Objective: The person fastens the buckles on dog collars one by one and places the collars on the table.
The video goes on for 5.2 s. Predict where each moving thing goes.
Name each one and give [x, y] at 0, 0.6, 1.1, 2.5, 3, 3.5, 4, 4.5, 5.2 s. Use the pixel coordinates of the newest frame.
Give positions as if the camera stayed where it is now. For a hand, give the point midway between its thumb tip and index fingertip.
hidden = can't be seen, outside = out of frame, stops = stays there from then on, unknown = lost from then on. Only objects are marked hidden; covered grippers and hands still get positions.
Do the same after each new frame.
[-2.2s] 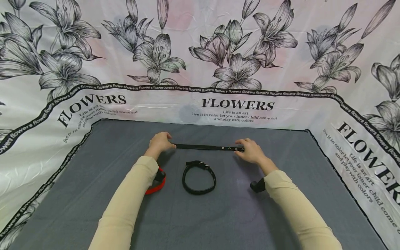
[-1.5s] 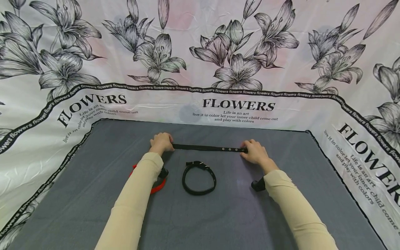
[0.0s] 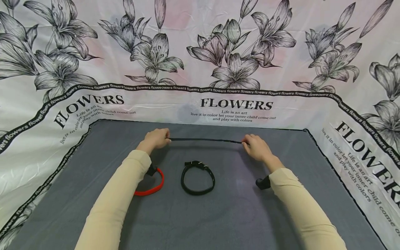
black dog collar with metal eyelets: [205, 140] [202, 140] [203, 142] [201, 153] [200, 152] [201, 153] [206, 151] stops
left hand: [173, 140] [162, 139] [160, 145] [166, 135] [174, 132] [185, 128] [198, 132] [205, 135] [206, 139]
right hand: [246, 143] [247, 143] [253, 143] [240, 137] [232, 136] [227, 132] [220, 133] [213, 138] [212, 140]

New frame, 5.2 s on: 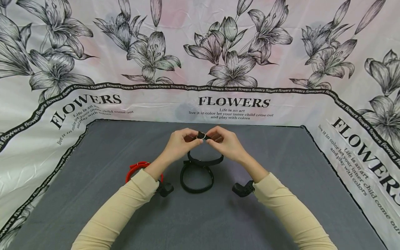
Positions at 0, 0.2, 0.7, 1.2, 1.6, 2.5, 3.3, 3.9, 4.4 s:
black dog collar with metal eyelets: [205, 150] [205, 150] [205, 151] [205, 152] [201, 152] [198, 153] [194, 152] stops
left hand: [205, 137] [204, 136] [204, 134] [203, 133] [199, 129] [202, 130] [200, 136] stops

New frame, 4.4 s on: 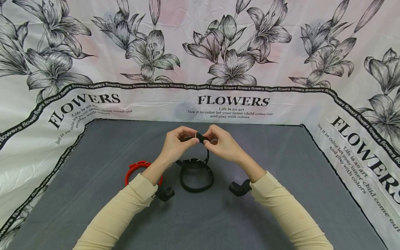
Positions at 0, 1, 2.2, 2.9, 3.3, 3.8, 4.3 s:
left hand: [202, 136] [203, 136] [188, 124] [199, 131] [202, 137] stops

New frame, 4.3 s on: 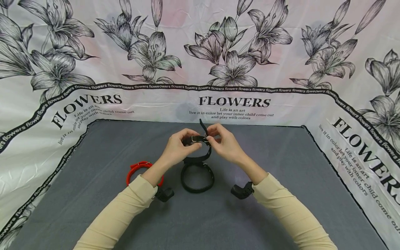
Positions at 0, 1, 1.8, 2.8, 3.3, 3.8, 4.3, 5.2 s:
black dog collar with metal eyelets: [197, 149] [195, 150] [197, 150] [195, 151] [194, 152] [196, 152] [198, 152] [216, 160]
left hand: [203, 139] [200, 137] [205, 139] [204, 141] [202, 139] [203, 138] [203, 137] [211, 149]
right hand: [210, 135] [209, 137] [207, 132] [211, 143] [206, 139] [208, 142] [208, 142] [224, 146]

